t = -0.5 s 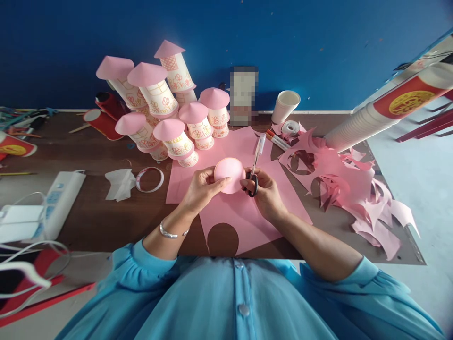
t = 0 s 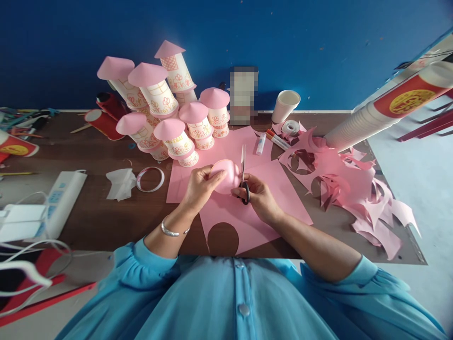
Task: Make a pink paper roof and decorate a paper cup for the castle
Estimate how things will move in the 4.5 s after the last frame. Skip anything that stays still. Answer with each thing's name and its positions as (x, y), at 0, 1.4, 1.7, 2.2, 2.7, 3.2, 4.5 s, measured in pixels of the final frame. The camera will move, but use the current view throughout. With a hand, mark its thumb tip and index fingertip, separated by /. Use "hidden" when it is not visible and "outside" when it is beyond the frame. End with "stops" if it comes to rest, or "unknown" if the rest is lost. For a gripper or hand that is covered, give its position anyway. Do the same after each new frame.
pink paper circle: (224, 177) (216, 177) (214, 176) (225, 171) (232, 177) (230, 179) (214, 166)
black-handled scissors: (243, 179) (243, 179) (240, 180) (251, 171) (256, 171) (254, 174) (236, 189)
left hand: (229, 172)/(218, 185) (220, 166)/(211, 175) (218, 165)/(208, 174) (225, 180)/(231, 180) (213, 163)/(216, 154) (231, 180)/(225, 183) (212, 165)/(206, 169)
right hand: (232, 192)/(237, 184) (236, 187)/(232, 179) (234, 189)/(230, 181) (244, 180)/(239, 172) (243, 183)/(248, 171) (239, 186)/(245, 173) (231, 202)/(227, 190)

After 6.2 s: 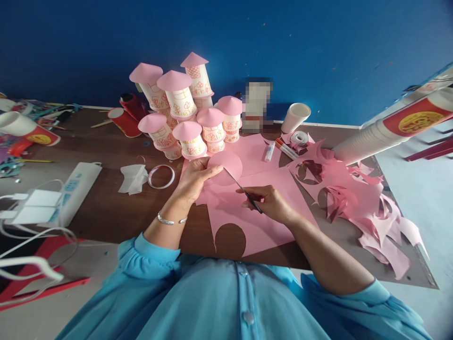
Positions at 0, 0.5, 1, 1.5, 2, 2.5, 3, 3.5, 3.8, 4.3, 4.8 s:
pink paper circle: (225, 168) (225, 169) (222, 167) (229, 167) (233, 167) (232, 179) (233, 189) (233, 188) (243, 215) (235, 210) (238, 200)
black-handled scissors: (243, 191) (243, 191) (245, 189) (270, 189) (274, 189) stops
left hand: (225, 167)/(225, 165) (224, 167)/(220, 171) (220, 163)/(220, 164) (228, 170)/(229, 165) (232, 171)/(226, 172) (236, 174)/(226, 181) (237, 183)/(226, 188) (237, 180)/(227, 187) (227, 184)/(224, 180) (228, 223)/(235, 200) (212, 207)/(226, 194)
right hand: (240, 204)/(234, 192) (240, 204)/(234, 193) (247, 195)/(244, 186) (279, 196)/(272, 182) (280, 189)/(275, 185) (241, 190)/(249, 196) (239, 188)/(245, 195) (245, 189)/(251, 195) (256, 218)/(256, 215) (249, 224)/(242, 220) (255, 208)/(247, 205)

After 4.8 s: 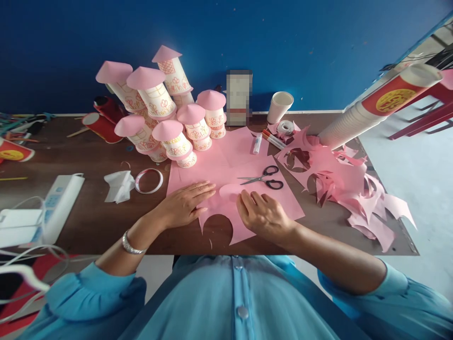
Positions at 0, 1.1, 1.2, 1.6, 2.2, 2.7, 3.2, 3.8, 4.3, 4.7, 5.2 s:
white and blue glue stick: (257, 144) (256, 140) (247, 143) (225, 174) (223, 170) (225, 171) (223, 175) (222, 182) (251, 157) (248, 161) (239, 166)
small translucent glue cap: hidden hidden hidden (214, 172) (209, 168) (210, 171) (209, 175) (211, 182) (216, 173) (219, 169) hidden
left hand: (205, 206)/(218, 191) (223, 181)/(224, 178) (221, 178)/(221, 172) (218, 175)/(218, 170) (210, 167)/(210, 168) (211, 171)/(212, 173) (206, 165)/(202, 185) (213, 172)/(204, 192) (222, 180)/(218, 180) (219, 173)/(215, 170) (234, 172)/(229, 160)
right hand: (246, 202)/(239, 200) (253, 145)/(257, 136) (247, 149)/(247, 139) (226, 180)/(221, 175) (228, 174)/(227, 168) (228, 171)/(225, 170) (225, 177)/(223, 175) (223, 187)/(215, 181) (254, 158)/(253, 156) (252, 159)/(250, 159) (245, 166)/(238, 163)

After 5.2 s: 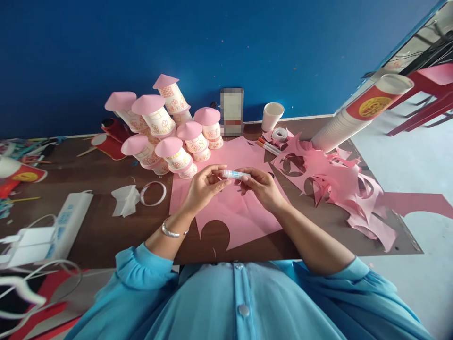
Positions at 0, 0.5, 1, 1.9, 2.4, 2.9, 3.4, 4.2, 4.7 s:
white and blue glue stick: (236, 176) (233, 180) (233, 183) (228, 179) (231, 183) (238, 185) (239, 192) (229, 192) (225, 194)
left hand: (232, 182)/(227, 170) (232, 186)/(226, 180) (231, 187)/(226, 182) (228, 184)/(223, 181) (231, 186)/(227, 181) (225, 202)/(222, 183) (220, 210)/(225, 204) (219, 211)/(218, 210) (219, 212)/(219, 210)
right hand: (242, 176)/(236, 173) (243, 172)/(247, 194) (246, 173)/(243, 191) (240, 179)/(238, 186) (243, 175)/(244, 193) (242, 188)/(245, 180) (237, 194)/(236, 193) (226, 194)/(227, 192) (222, 197)/(221, 194)

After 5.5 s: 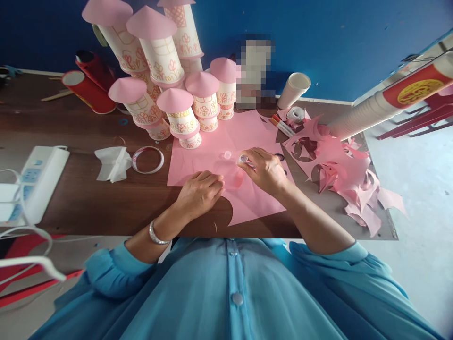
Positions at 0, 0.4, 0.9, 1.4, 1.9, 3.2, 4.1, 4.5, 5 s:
white and blue glue stick: (243, 161) (233, 169) (239, 163) (236, 165) (239, 162) (267, 140) (243, 156) (246, 162) (246, 166)
left hand: (222, 187)/(222, 187) (223, 187)/(223, 186) (223, 186)/(222, 187) (223, 187)/(222, 186) (223, 186)/(222, 187) (221, 183)/(222, 183) (251, 162)/(244, 158) (252, 166)/(247, 162) (252, 171)/(247, 167)
right hand: (241, 161)/(241, 161) (232, 169)/(231, 169) (237, 164)/(235, 164) (233, 165)/(232, 164) (236, 165)/(235, 164) (276, 140)/(274, 134) (263, 164)/(255, 159) (266, 168)/(260, 163) (267, 170)/(255, 170)

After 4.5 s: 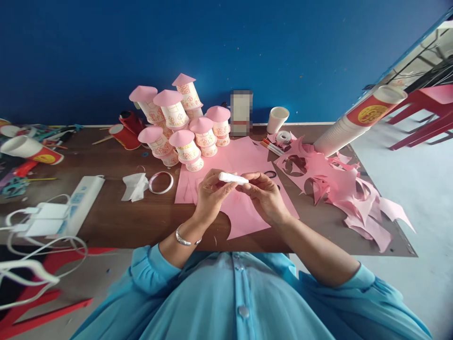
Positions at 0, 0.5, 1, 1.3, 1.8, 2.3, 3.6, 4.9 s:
pink paper circle: (229, 194) (229, 194) (229, 194) (229, 194) (229, 194) (229, 194) (226, 194) (226, 181)
white and blue glue stick: (234, 178) (233, 182) (263, 158) (255, 166) (248, 172) (248, 174) (268, 162) (268, 162)
small translucent glue cap: (225, 174) (225, 174) (225, 174) (226, 169) (230, 168) (233, 171) (259, 159) (259, 159)
left hand: (237, 181)/(235, 179) (237, 185)/(234, 182) (222, 176)/(221, 165) (229, 171)/(229, 170) (234, 168)/(232, 166) (236, 172)/(233, 171) (216, 205)/(219, 182) (229, 185)/(225, 178)
right hand: (246, 182)/(245, 179) (247, 184)/(241, 184) (271, 165)/(271, 163) (264, 169)/(264, 169) (255, 177)/(255, 176) (255, 179)/(255, 177) (239, 195)/(240, 187) (239, 189)/(244, 192)

